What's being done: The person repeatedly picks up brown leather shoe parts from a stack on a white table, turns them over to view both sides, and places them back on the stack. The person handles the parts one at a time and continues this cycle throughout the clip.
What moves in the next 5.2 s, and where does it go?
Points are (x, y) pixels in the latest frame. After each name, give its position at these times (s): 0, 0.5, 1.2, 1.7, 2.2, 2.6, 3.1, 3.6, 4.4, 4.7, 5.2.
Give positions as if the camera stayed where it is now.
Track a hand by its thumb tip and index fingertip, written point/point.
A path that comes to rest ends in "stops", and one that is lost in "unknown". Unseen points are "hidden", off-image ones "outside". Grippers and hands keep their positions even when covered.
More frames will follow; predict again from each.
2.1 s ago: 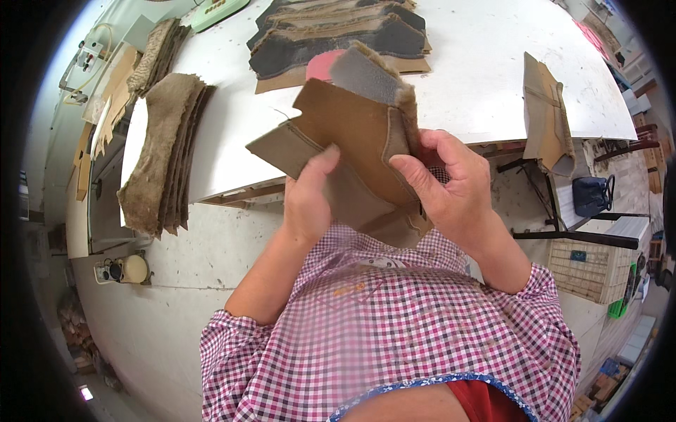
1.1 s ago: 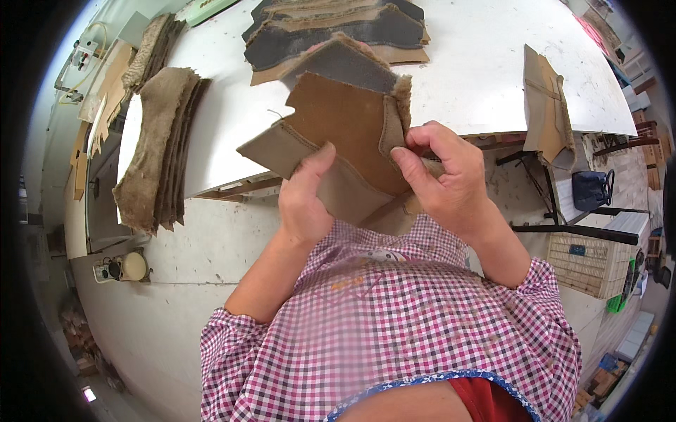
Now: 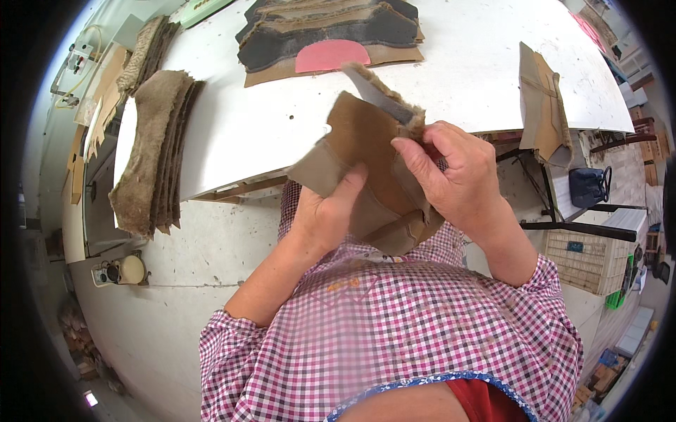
brown fur-lined leather shoe upper: (375, 174) (376, 173) (365, 174) (357, 176) (347, 169) (353, 176) (354, 176) (367, 183) (395, 146) (364, 126) (352, 120)
left hand: (366, 167)/(368, 144) (351, 158)/(364, 140) (303, 158)/(337, 137) (304, 152)/(342, 131) (306, 162)/(343, 138) (313, 175)/(347, 147) (325, 169)/(354, 149) (328, 150)/(357, 141) (392, 235)/(404, 192) (369, 214)/(385, 173) (367, 219)/(370, 192)
right hand: (404, 145)/(424, 152) (440, 123)/(412, 138) (425, 92)/(417, 82) (388, 98)/(387, 100) (385, 146)/(393, 126) (387, 160)/(396, 139) (394, 160)/(402, 147) (398, 150)/(408, 151) (445, 45)/(419, 46) (435, 122)/(402, 132) (413, 116)/(407, 119)

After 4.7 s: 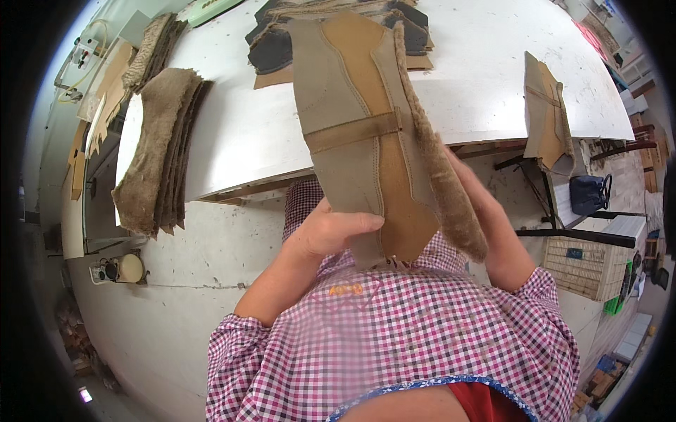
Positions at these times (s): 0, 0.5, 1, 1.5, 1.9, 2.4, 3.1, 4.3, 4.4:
brown fur-lined leather shoe upper: (375, 132) (363, 126) (323, 119) (325, 118) (339, 117) (334, 108) (348, 120) (390, 134) (393, 137)
left hand: (380, 220)/(395, 179) (377, 224)/(381, 198) (362, 194)/(361, 176) (345, 200)/(360, 155) (353, 200)/(366, 160) (370, 166)/(359, 138) (387, 178)/(374, 152) (412, 211)/(398, 175) (413, 212)/(400, 176)
right hand: (444, 130)/(411, 138) (422, 124)/(416, 126) (455, 124)/(459, 103) (416, 178)/(422, 158) (421, 186)/(428, 178) (416, 167)/(424, 152) (419, 169)/(427, 168) (440, 160)/(449, 170) (441, 162)/(450, 173)

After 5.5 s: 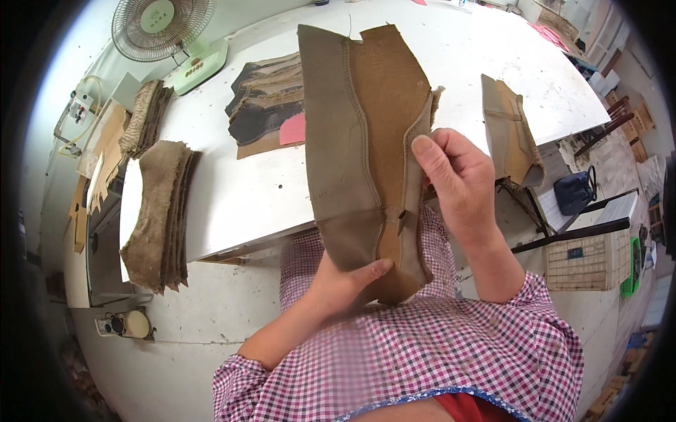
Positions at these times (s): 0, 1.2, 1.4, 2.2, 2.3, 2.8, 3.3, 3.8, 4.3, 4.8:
brown fur-lined leather shoe upper: (370, 174) (376, 171) (373, 173) (341, 172) (348, 172) (346, 143) (364, 163) (351, 166) (342, 137) (350, 153)
left hand: (390, 262)/(375, 227) (383, 256)/(372, 226) (375, 254)/(371, 228) (360, 235)/(360, 221) (366, 236)/(366, 221) (338, 236)/(331, 207) (333, 181)/(341, 155) (320, 181)/(323, 175) (296, 146)/(302, 143) (313, 156)/(309, 154)
right hand: (419, 145)/(426, 169) (430, 117)/(427, 137) (442, 100)/(428, 116) (381, 154)/(380, 155) (384, 155)/(385, 158) (393, 153)/(399, 150) (381, 157)/(380, 153) (382, 172)/(380, 162) (390, 135)/(387, 128) (388, 184)/(385, 173)

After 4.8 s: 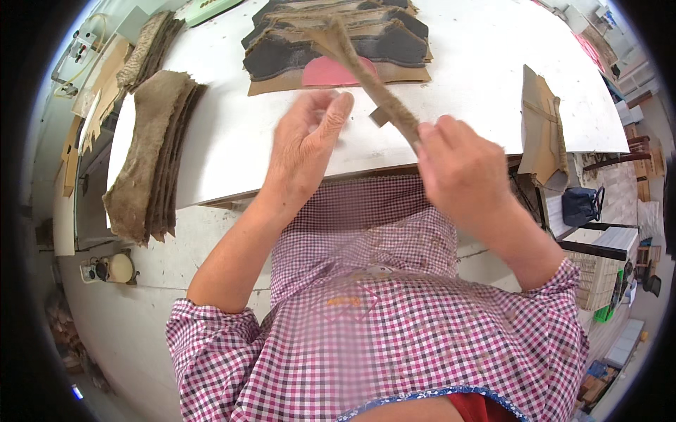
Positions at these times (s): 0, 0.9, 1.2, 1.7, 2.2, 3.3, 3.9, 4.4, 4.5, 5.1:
brown fur-lined leather shoe upper: (393, 108) (358, 139) (361, 139) (362, 130) (360, 131) (368, 132) (397, 151) (403, 160) (405, 161) (418, 163)
left hand: (350, 102)/(341, 100) (356, 112)/(362, 101) (350, 133)/(368, 115) (358, 130)/(359, 104) (353, 124)/(320, 97) (315, 115)/(292, 86) (411, 139)/(417, 116) (410, 158)/(426, 139) (403, 160)/(424, 140) (409, 163)/(424, 142)
right hand: (431, 153)/(430, 139) (402, 108)/(401, 105) (406, 112)/(406, 110) (376, 145)/(380, 112) (381, 152)/(393, 110) (418, 138)/(446, 107) (458, 152)/(467, 134) (453, 170)/(465, 151) (450, 174)/(463, 157) (475, 164)/(487, 158)

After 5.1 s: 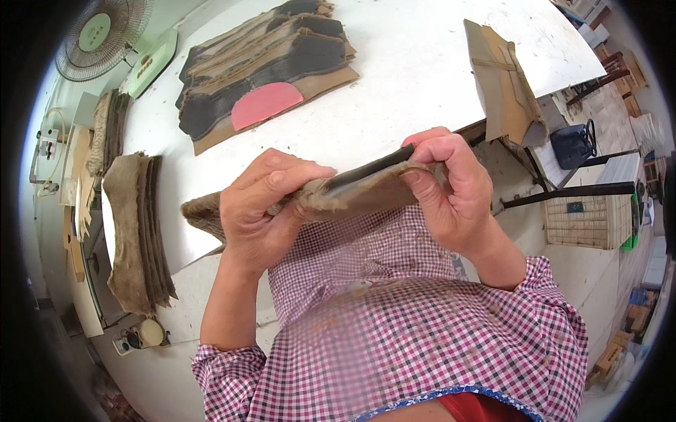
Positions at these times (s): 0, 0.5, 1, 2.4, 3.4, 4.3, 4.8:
brown fur-lined leather shoe upper: (333, 196) (259, 217) (342, 152) (320, 174) (326, 238) (335, 269) (346, 284)
left hand: (328, 196)/(331, 173) (345, 182)/(354, 157) (248, 201)/(241, 184) (307, 226)/(305, 220) (312, 229)/(309, 205) (327, 252)/(332, 234) (332, 280)/(332, 267)
right hand: (403, 172)/(415, 161) (380, 175)/(364, 141) (482, 125)/(477, 112) (351, 154)/(337, 158) (370, 216)/(366, 203) (366, 241)/(367, 231) (385, 257)/(388, 246)

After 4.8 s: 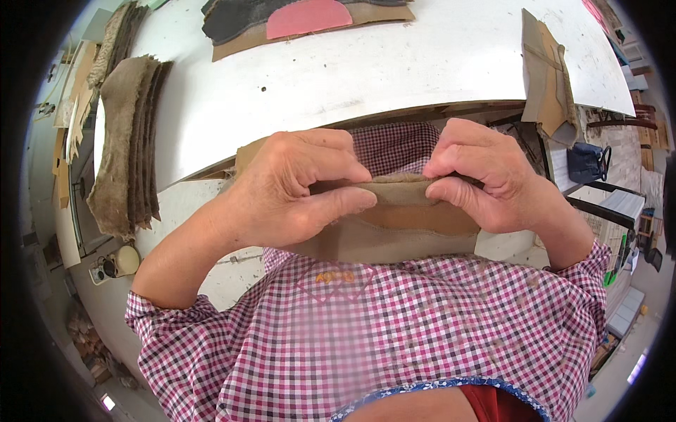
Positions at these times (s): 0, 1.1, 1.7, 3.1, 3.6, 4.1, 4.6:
brown fur-lined leather shoe upper: (380, 216) (401, 217) (372, 167) (361, 127) (335, 103) (227, 72) (128, 134)
left hand: (365, 208)/(368, 193) (379, 196)/(374, 184) (342, 162)/(337, 131) (259, 120)/(262, 104) (228, 79)/(194, 43) (215, 82)/(223, 75) (113, 127)/(107, 126)
right hand: (431, 193)/(438, 181) (454, 152)/(478, 174) (457, 135)/(485, 156) (477, 173)/(500, 171) (464, 165)/(488, 169) (291, 233)/(298, 204) (345, 123)/(353, 121)

